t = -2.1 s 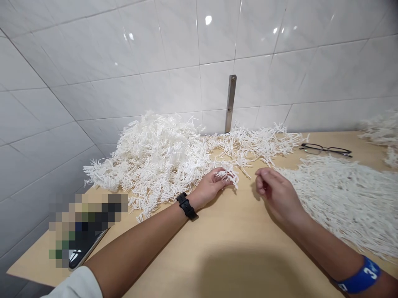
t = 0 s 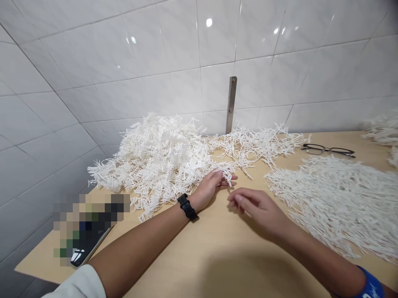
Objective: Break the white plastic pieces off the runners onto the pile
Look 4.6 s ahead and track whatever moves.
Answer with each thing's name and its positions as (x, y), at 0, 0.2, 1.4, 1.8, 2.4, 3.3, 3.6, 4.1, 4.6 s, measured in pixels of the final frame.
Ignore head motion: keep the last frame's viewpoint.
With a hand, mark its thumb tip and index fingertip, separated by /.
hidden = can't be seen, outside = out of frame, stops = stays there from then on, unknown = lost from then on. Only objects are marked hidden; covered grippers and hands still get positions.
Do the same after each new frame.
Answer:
white plastic runner cluster: (227, 175) (224, 175) (224, 173) (230, 173) (233, 185) (231, 185) (230, 185) (230, 186) (223, 180)
small white plastic piece: hidden hidden (227, 213) (304, 169) hidden hidden hidden hidden hidden
left hand: (228, 169)/(231, 177) (225, 168)/(229, 174) (231, 173)/(230, 180) (233, 179)/(232, 173) (239, 184)/(242, 182) (239, 188)/(241, 177) (242, 191)/(243, 176) (238, 189)/(241, 178) (228, 176)/(229, 172)
right hand: (236, 196)/(232, 201) (241, 185)/(240, 182) (229, 215)/(246, 230) (307, 164)/(299, 164) (242, 190)/(242, 192) (237, 194)/(242, 206) (233, 198)/(244, 206) (237, 197)/(249, 209) (239, 201)/(254, 213)

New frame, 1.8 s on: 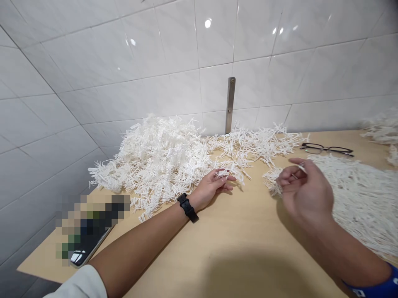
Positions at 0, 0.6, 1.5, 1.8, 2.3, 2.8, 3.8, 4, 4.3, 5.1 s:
white plastic runner cluster: (229, 173) (232, 185) (230, 185) (229, 184) (229, 186) (222, 180) (227, 188) (218, 179) (221, 179) (228, 185)
small white plastic piece: hidden hidden hidden hidden hidden hidden hidden (226, 218) (270, 166) hidden
left hand: (232, 179)/(231, 173) (237, 184)/(240, 182) (238, 187)/(240, 176) (240, 191)/(241, 176) (237, 189)/(240, 177) (227, 175)/(228, 172) (233, 182)/(237, 179) (224, 177)/(227, 173) (226, 175)/(227, 171) (242, 189)/(244, 178)
right hand: (304, 163)/(296, 163) (241, 190)/(241, 192) (236, 194)/(240, 205) (232, 198)/(243, 205) (236, 197)/(248, 209) (237, 200)/(252, 212) (237, 204)/(251, 214) (232, 218)/(250, 230) (280, 167)/(271, 171) (232, 195)/(240, 209)

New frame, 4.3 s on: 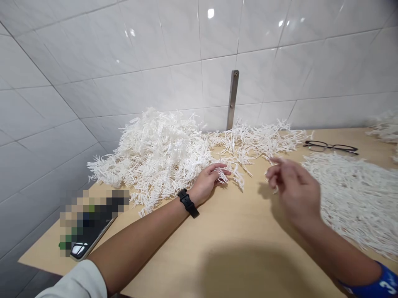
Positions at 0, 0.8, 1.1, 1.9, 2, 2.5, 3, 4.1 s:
white plastic runner cluster: (222, 175) (230, 182) (232, 192) (222, 177) (225, 178) (225, 177) (226, 179) (231, 185)
small white plastic piece: hidden hidden hidden (243, 214) (262, 198) hidden hidden hidden
left hand: (227, 172)/(229, 168) (243, 186)/(246, 176) (241, 182)/(247, 179) (227, 180)/(233, 175) (228, 178)/(233, 173) (228, 179)/(231, 170) (237, 183)/(237, 174) (243, 183)/(244, 171)
right hand: (285, 165)/(274, 169) (233, 192)/(241, 207) (237, 197)/(251, 209) (248, 209)/(255, 229) (261, 195)/(258, 208) (299, 165)/(303, 172) (282, 167)/(286, 170) (233, 198)/(245, 209)

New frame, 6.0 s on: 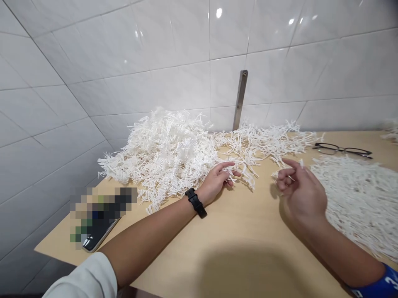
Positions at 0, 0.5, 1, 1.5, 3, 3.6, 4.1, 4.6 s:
white plastic runner cluster: (231, 174) (232, 175) (239, 185) (240, 185) (235, 176) (239, 186) (238, 192) (233, 183)
left hand: (235, 174)/(238, 166) (242, 179)/(242, 168) (253, 192)/(256, 176) (254, 195)/(256, 180) (239, 174)/(238, 175) (250, 187)/(251, 188) (249, 185)/(242, 195) (242, 177)/(237, 183)
right hand: (297, 165)/(286, 163) (309, 160)/(293, 181) (244, 186)/(254, 207) (247, 183)/(252, 202) (303, 169)/(286, 167) (248, 181)/(247, 202) (245, 187)/(252, 207) (282, 166)/(270, 174)

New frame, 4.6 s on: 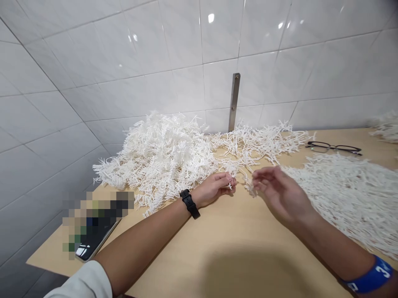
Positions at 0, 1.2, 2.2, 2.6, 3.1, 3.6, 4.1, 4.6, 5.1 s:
white plastic runner cluster: (230, 185) (227, 204) (233, 211) hidden hidden hidden hidden hidden hidden
branched white plastic runner bunch: (247, 180) (247, 180) (246, 192) (266, 186) (268, 206) (254, 213) (239, 210) (238, 197) (233, 190)
left hand: (238, 178)/(234, 185) (246, 196)/(242, 203) (245, 215)/(240, 224) (228, 176)/(233, 164) (245, 188)/(242, 174) (227, 168)/(218, 158) (233, 172)/(233, 176) (233, 173)/(234, 180) (232, 171)/(229, 181)
right hand: (276, 166)/(265, 174) (255, 182)/(264, 203) (244, 190)/(241, 182) (263, 173)/(258, 179) (257, 184)/(254, 185) (245, 189)/(240, 184) (239, 199)/(229, 202) (242, 198)/(232, 200) (248, 186)/(242, 181)

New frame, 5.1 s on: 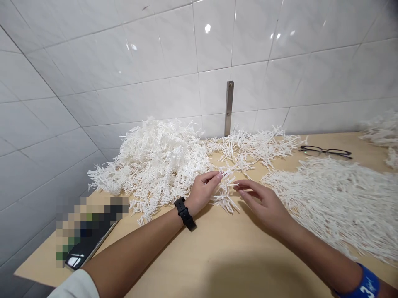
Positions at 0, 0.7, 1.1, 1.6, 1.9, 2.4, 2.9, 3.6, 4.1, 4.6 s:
branched white plastic runner bunch: (225, 195) (230, 212) (228, 218) (225, 223) (224, 219) (231, 215) (234, 216) (236, 215) (235, 210) (225, 200)
left hand: (226, 175)/(223, 186) (237, 199)/(236, 205) (245, 205)/(236, 208) (246, 217)/(235, 216) (242, 210)/(230, 212) (241, 197)/(232, 199) (240, 204)/(238, 202) (245, 199)/(241, 199) (246, 202)/(243, 208) (236, 187)/(225, 196)
right hand: (242, 190)/(237, 186) (241, 194)/(237, 194) (239, 198)/(244, 208) (236, 208)/(248, 223) (244, 193)/(251, 207) (302, 172)/(297, 164) (237, 197)/(244, 205) (240, 191)/(246, 197) (242, 191)/(248, 199) (271, 173)/(279, 183)

